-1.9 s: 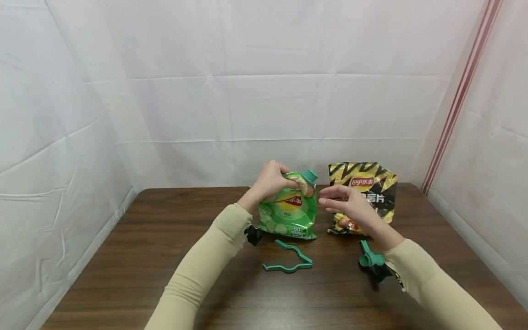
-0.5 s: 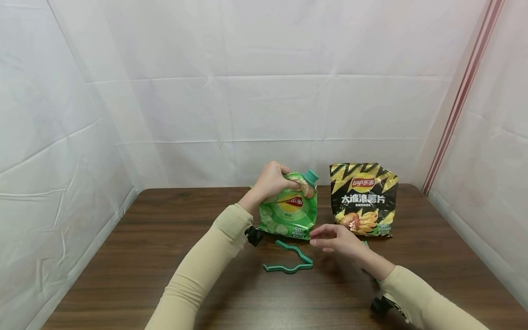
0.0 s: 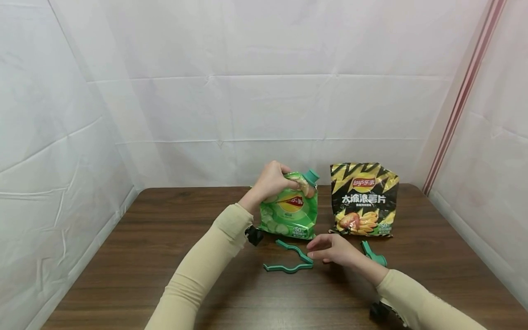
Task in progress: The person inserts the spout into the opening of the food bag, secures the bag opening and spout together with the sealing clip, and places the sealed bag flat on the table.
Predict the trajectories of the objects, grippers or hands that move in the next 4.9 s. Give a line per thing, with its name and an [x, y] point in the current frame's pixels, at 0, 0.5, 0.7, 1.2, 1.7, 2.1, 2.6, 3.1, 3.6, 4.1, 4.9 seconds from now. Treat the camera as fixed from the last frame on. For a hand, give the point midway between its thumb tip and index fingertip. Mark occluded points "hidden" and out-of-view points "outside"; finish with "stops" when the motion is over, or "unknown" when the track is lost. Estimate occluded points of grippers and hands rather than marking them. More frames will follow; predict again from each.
green sealing clip: [292, 259] [292, 260] [292, 260] [292, 261] [292, 263] [291, 258] [294, 254] [304, 240] [319, 222] [331, 212] [325, 193]
right hand: [301, 246] [299, 256] [299, 258] [300, 262] [302, 262] [302, 258] [307, 255] [318, 243] [332, 231] [343, 224] [336, 209]

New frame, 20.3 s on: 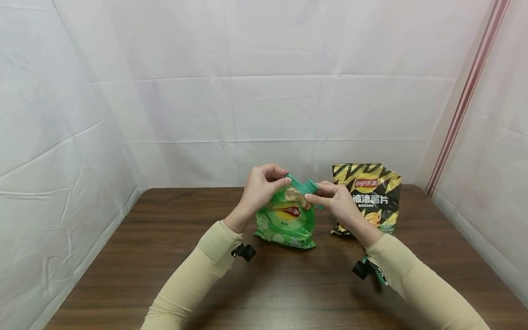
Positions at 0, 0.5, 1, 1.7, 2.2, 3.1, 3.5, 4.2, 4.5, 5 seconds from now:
green Lay's chip bag with spout: [285, 214] [286, 213] [283, 211] [276, 211] [274, 210] stops
left hand: [284, 177] [280, 179] [258, 189] [253, 191] [249, 189] [246, 193] [245, 194] [243, 194] [242, 193] [243, 190]
right hand: [299, 191] [300, 187] [304, 195] [295, 198] [295, 195] [296, 194] [295, 198] [291, 200] [291, 199] [297, 198]

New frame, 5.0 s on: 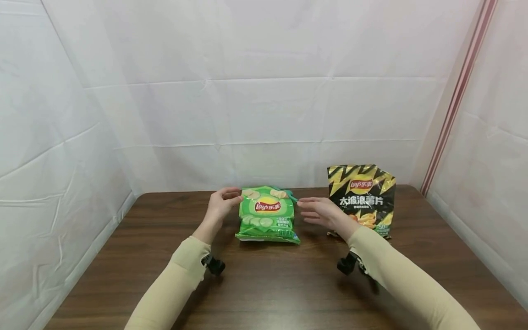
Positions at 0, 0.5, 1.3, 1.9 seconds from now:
left hand: [239, 193] [270, 200] [303, 213] [319, 220]
right hand: [293, 200] [315, 205] [346, 220] [365, 241]

